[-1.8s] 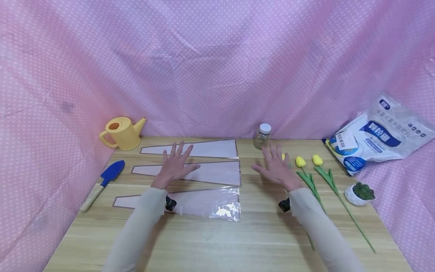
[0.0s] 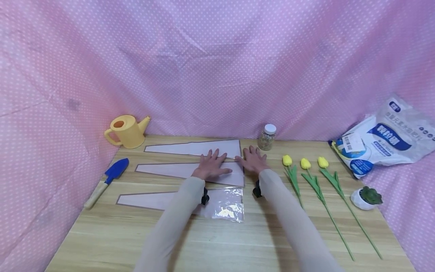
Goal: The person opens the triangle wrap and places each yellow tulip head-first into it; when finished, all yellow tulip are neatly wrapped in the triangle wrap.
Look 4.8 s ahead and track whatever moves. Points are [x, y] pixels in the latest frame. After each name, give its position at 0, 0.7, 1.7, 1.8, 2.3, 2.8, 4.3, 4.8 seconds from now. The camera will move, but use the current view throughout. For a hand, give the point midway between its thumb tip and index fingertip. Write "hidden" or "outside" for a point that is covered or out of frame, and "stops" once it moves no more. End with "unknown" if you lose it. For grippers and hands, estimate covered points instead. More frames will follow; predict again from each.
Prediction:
right hand: [239, 153] [240, 154] [235, 146] [236, 146] [236, 142] [233, 143] [233, 148] [233, 149]

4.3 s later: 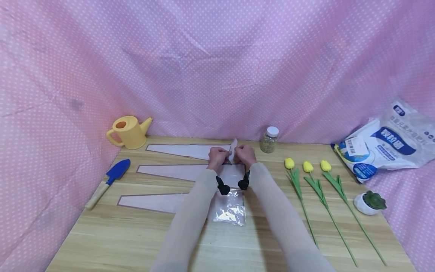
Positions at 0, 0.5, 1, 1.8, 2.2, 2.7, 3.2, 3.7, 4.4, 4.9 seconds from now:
right hand: [235, 150] [234, 151] [235, 150] [237, 149] [252, 149] [289, 168] [303, 192] [303, 210] [305, 212] [303, 210]

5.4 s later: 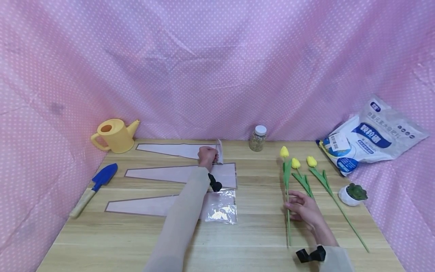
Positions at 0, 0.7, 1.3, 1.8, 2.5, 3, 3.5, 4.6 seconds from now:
yellow tulip with green stem: [287, 187] [286, 185] [286, 181] [287, 177] [285, 170] [282, 163] [274, 156] [262, 145]
right hand: [287, 200] [281, 194] [279, 188] [277, 183] [273, 173] [270, 164] [263, 157] [249, 144]

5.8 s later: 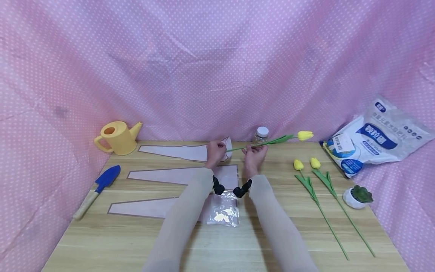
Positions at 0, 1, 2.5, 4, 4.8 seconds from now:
yellow tulip with green stem: [263, 144] [251, 144] [236, 147] [226, 151] [220, 151]
left hand: [224, 147] [225, 147] [227, 145] [230, 145] [232, 143]

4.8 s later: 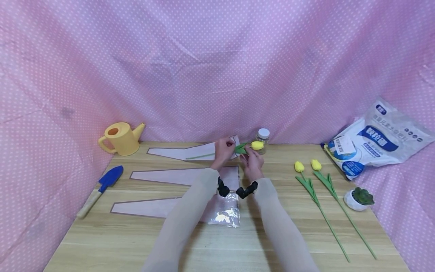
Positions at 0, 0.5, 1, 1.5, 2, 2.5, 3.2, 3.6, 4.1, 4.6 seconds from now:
yellow tulip with green stem: [222, 153] [219, 153] [219, 154] [221, 154] [221, 154] [222, 154] [218, 156] [217, 156] [215, 156] [211, 156]
left hand: [234, 145] [236, 145] [239, 145] [222, 146] [217, 151] stops
right hand: [246, 146] [242, 146] [244, 147] [246, 146] [247, 147] [250, 148] [255, 145] [252, 145] stops

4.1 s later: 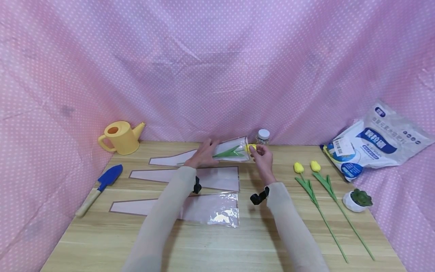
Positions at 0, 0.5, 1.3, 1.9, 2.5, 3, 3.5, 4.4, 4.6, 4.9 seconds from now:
pale pink triangular flower wrap: [203, 154] [203, 154] [202, 153] [194, 154] [189, 154] stops
yellow tulip with green stem: [215, 156] [211, 156] [203, 155] [193, 156] [190, 157] stops
left hand: [219, 152] [219, 150] [218, 150] [209, 150] [205, 151] [204, 152] [203, 152] [197, 155] [199, 160] [204, 169]
right hand: [252, 147] [250, 147] [244, 148] [236, 159] [233, 161] [232, 161] [237, 159] [248, 167] [248, 170] [246, 176]

